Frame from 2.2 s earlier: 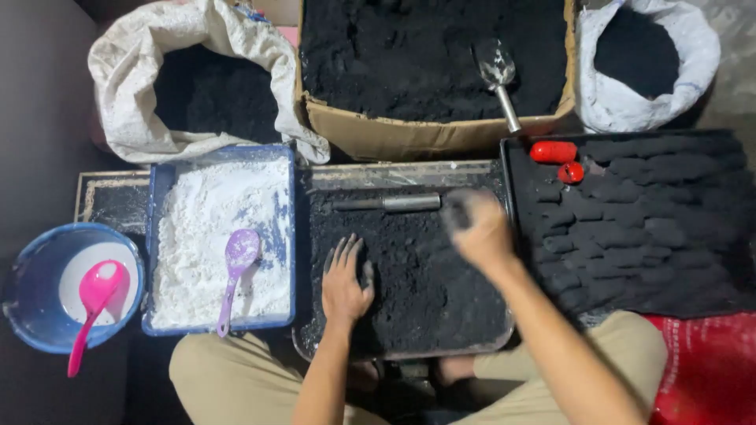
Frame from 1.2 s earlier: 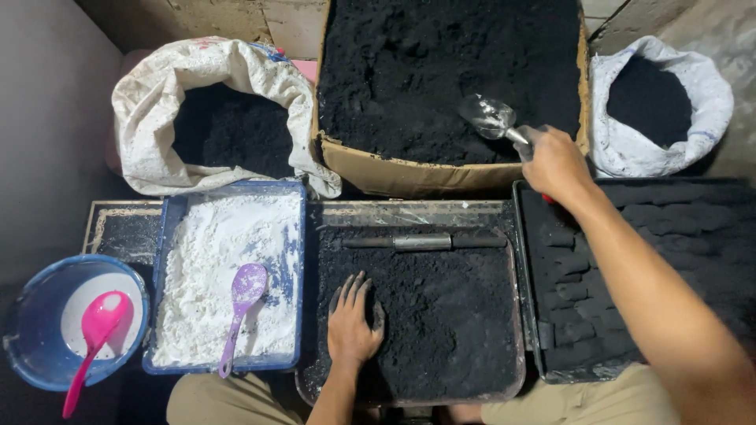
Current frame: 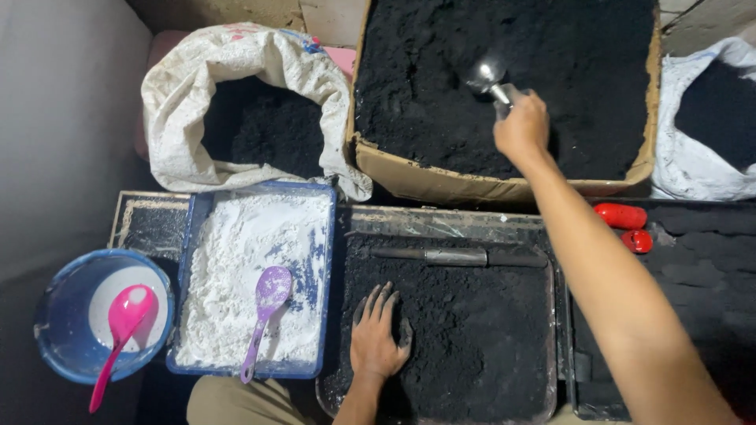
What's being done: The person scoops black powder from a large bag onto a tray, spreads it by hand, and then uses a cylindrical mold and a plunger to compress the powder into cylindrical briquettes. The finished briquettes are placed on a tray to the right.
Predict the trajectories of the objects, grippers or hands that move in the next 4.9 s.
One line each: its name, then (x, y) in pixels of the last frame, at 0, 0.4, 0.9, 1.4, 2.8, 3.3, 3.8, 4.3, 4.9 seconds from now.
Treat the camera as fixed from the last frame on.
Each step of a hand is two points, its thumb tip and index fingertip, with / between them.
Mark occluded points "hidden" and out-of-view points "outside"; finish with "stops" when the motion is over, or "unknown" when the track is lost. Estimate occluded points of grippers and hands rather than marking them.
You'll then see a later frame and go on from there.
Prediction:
metal scoop: (491, 81) (530, 66) (568, 80) (497, 302) (594, 88) (508, 119) stops
left hand: (406, 323)/(398, 292) (407, 323)/(398, 293) (406, 322)/(398, 294) (403, 327)/(395, 296) (405, 328)/(395, 293) (408, 330)/(392, 293) (421, 359)/(410, 313) (417, 370)/(412, 327) (408, 355)/(416, 310)
right hand: (502, 105)/(500, 96) (546, 100)/(540, 86) (585, 124)/(586, 101) (528, 329)/(523, 307) (601, 115)/(610, 102) (545, 183)/(558, 165) (425, 362)/(437, 324) (423, 381)/(433, 328) (449, 353)/(461, 320)

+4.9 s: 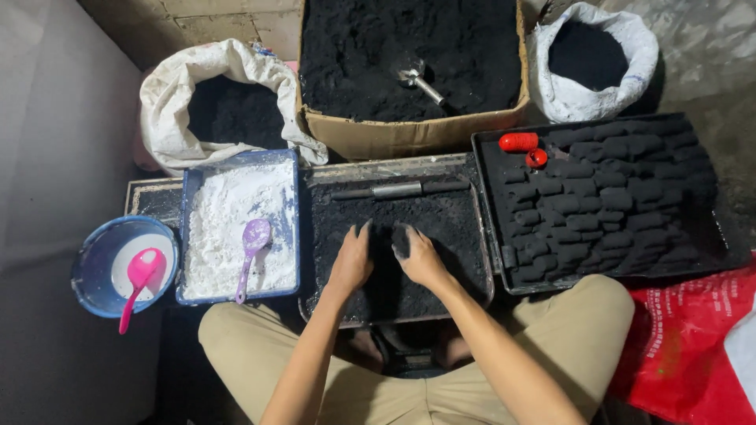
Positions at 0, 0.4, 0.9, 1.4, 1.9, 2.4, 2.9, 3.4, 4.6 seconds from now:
left hand: (367, 261)/(367, 224) (369, 249)/(364, 228) (359, 237)/(358, 240) (372, 239)/(376, 219) (387, 260)/(375, 231) (383, 268)/(372, 230) (381, 278)/(386, 247) (369, 265)/(369, 236) (367, 245)/(369, 232)
right hand: (395, 249)/(402, 225) (397, 246)/(398, 235) (397, 239)/(394, 231) (395, 235)/(399, 217) (395, 264)/(403, 230) (387, 252)/(383, 240) (408, 228)/(419, 218) (400, 241)/(402, 217) (403, 233)/(402, 213)

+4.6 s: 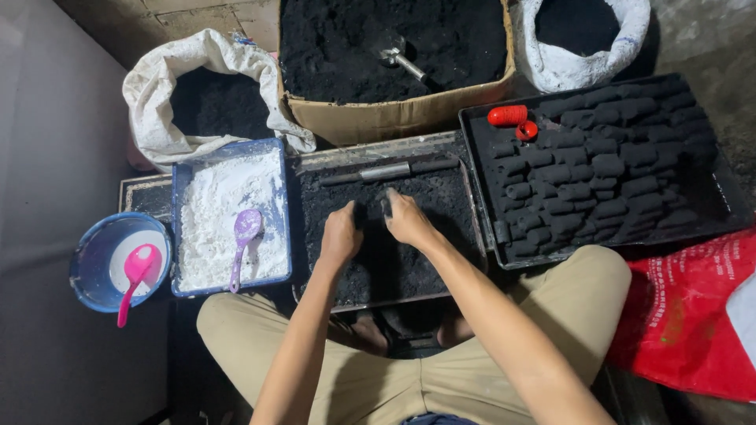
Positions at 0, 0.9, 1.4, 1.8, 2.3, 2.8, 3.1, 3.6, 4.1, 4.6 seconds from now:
left hand: (356, 227)/(358, 215) (359, 222)/(347, 201) (348, 244)/(336, 220) (348, 249)/(341, 227) (359, 272)/(345, 228) (343, 276)/(337, 230) (336, 265)/(334, 222) (386, 249)/(383, 217) (366, 232)/(366, 210) (363, 223)/(359, 190)
right hand: (390, 212)/(388, 193) (416, 191)/(417, 188) (397, 245)/(414, 210) (357, 266)/(361, 220) (375, 269)/(376, 222) (408, 266)/(417, 218) (408, 260)/(413, 224) (417, 259)/(411, 228) (412, 254)/(414, 230) (413, 254)/(416, 230)

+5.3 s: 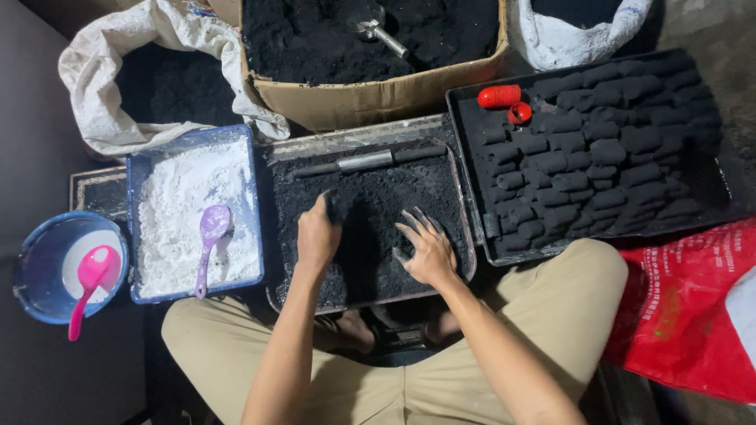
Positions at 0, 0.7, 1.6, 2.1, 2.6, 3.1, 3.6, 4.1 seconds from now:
left hand: (330, 216)/(333, 197) (336, 219)/(335, 222) (324, 227)/(313, 206) (324, 224)/(320, 214) (359, 254)/(341, 208) (343, 235)/(334, 216) (321, 207)/(319, 209) (322, 215)/(325, 211)
right hand: (396, 254)/(397, 226) (395, 250)/(395, 228) (328, 231)/(321, 207) (341, 207)/(342, 197) (355, 206)/(353, 180) (361, 193)/(362, 179) (350, 198)/(351, 194) (353, 190)/(358, 185)

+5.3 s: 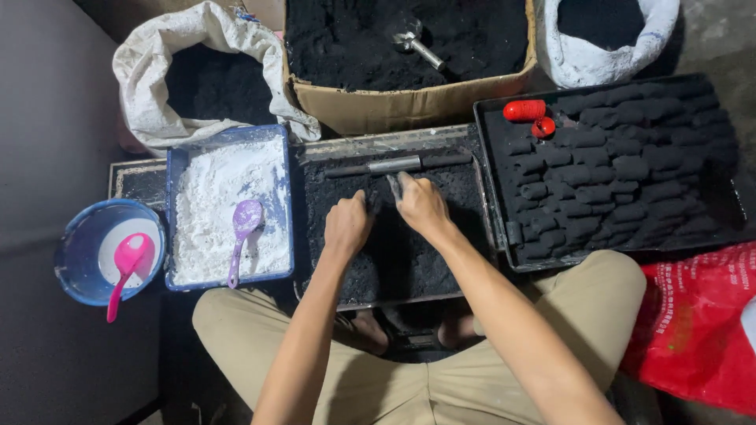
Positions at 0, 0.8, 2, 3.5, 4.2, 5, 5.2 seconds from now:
left hand: (369, 212)/(361, 211) (347, 233)/(343, 202) (345, 225)/(342, 209) (367, 239)/(344, 204) (381, 238)/(387, 209) (373, 205)/(361, 195) (375, 208)/(361, 196)
right hand: (401, 193)/(399, 187) (396, 209)/(408, 183) (387, 210)/(383, 194) (391, 253)/(397, 200) (394, 248)/(399, 199) stops

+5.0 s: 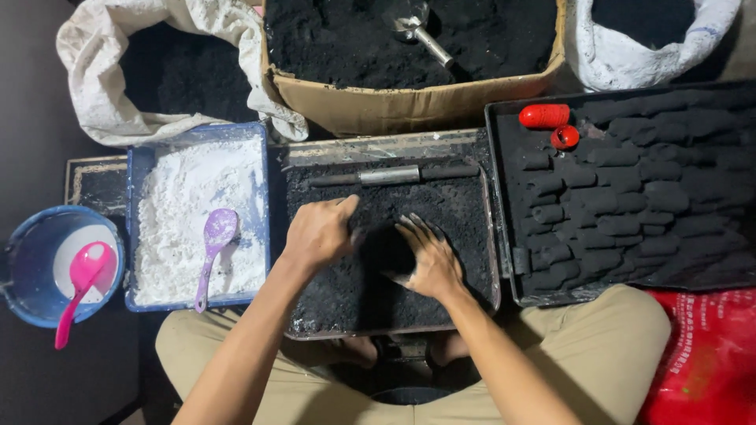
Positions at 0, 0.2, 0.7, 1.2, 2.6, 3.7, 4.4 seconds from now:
left hand: (359, 233)/(345, 221) (361, 237)/(345, 222) (353, 237)/(368, 194) (352, 240)/(352, 211) (344, 259)/(340, 221) (345, 259)/(336, 227) (343, 255)/(335, 228)
right hand: (388, 278)/(395, 226) (387, 278)/(395, 226) (388, 277)/(395, 227) (390, 275)/(395, 225) (368, 252)/(368, 232) (370, 213)/(364, 197) (382, 212)/(376, 199)

